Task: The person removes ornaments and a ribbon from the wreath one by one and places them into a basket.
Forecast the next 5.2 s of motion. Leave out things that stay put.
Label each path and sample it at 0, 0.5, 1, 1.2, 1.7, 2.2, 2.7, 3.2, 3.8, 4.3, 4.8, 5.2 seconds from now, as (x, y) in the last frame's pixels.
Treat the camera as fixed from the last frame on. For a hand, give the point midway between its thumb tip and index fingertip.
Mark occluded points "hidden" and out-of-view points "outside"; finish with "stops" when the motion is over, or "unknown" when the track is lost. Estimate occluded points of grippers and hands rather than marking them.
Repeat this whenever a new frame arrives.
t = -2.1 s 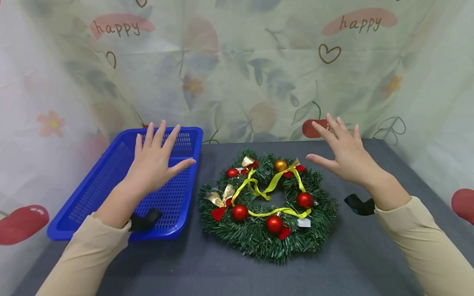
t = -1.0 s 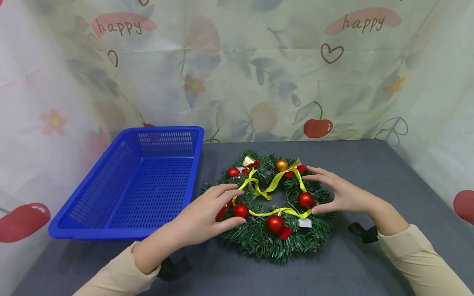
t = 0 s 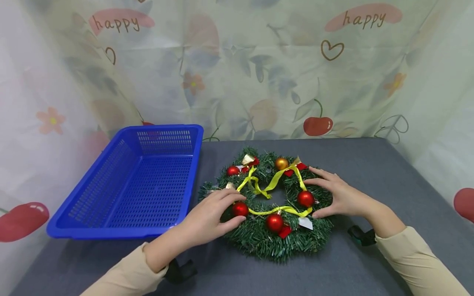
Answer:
red ball ornament: (240, 210) (241, 210) (241, 211) (238, 211) (233, 209) (230, 203) (223, 197) (218, 189) (215, 180) (210, 171) (203, 163) (194, 157)
left hand: (245, 206) (245, 209) (244, 209) (243, 209) (237, 208) (232, 202) (227, 195) (222, 188) (219, 181) (213, 172) (205, 163) (197, 157)

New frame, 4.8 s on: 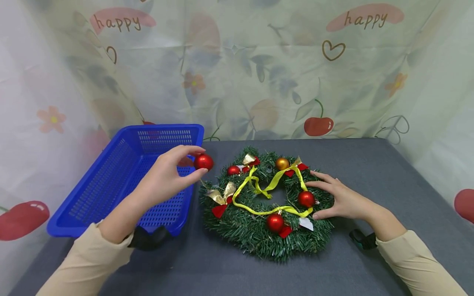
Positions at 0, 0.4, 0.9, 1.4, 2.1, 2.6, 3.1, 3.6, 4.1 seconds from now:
red ball ornament: (204, 163) (194, 157) (183, 152) (177, 151) (175, 148) (174, 149) (170, 149) (170, 151) (170, 153)
left hand: (206, 163) (197, 157) (187, 152) (181, 150) (178, 148) (178, 149) (173, 149) stops

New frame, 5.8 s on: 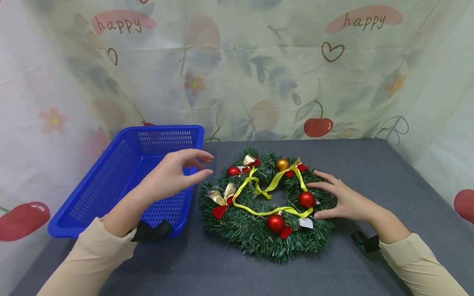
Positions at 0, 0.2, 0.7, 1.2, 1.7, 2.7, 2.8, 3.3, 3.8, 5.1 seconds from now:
red ball ornament: (276, 223) (276, 223) (276, 223) (276, 223) (276, 223) (275, 226) (275, 226) (267, 227) (262, 226) (254, 215)
left hand: (213, 166) (227, 180) (255, 215) (269, 225) (273, 222) (274, 223) (273, 224) (266, 224) (262, 223) (253, 214)

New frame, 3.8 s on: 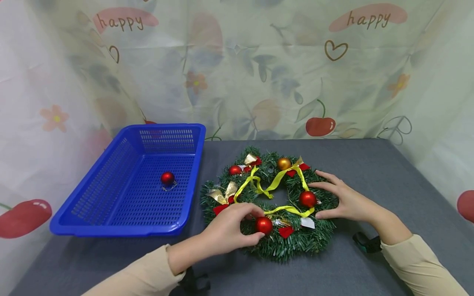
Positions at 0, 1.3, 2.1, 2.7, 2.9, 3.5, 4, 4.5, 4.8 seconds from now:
red ball ornament: (264, 225) (255, 214) (249, 205) (242, 194) (240, 190) (228, 175) (217, 164) (209, 158) (205, 155)
left hand: (263, 222) (255, 213) (249, 204) (241, 193) (239, 189) (227, 175) (217, 166) (209, 159) (205, 156)

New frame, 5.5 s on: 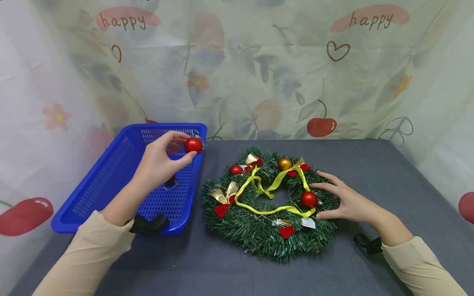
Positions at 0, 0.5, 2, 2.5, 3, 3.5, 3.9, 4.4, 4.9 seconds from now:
red ball ornament: (193, 146) (183, 143) (172, 143) (173, 146) (173, 150) (172, 152) (162, 175) stops
left hand: (194, 147) (185, 143) (175, 143) (175, 145) (175, 149) (174, 150) (174, 152) (179, 149) (200, 150)

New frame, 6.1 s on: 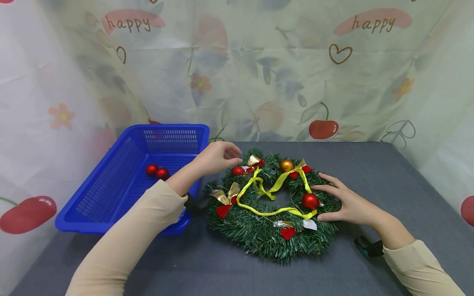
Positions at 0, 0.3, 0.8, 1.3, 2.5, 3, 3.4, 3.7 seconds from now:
left hand: (242, 159) (244, 163) (243, 168) stops

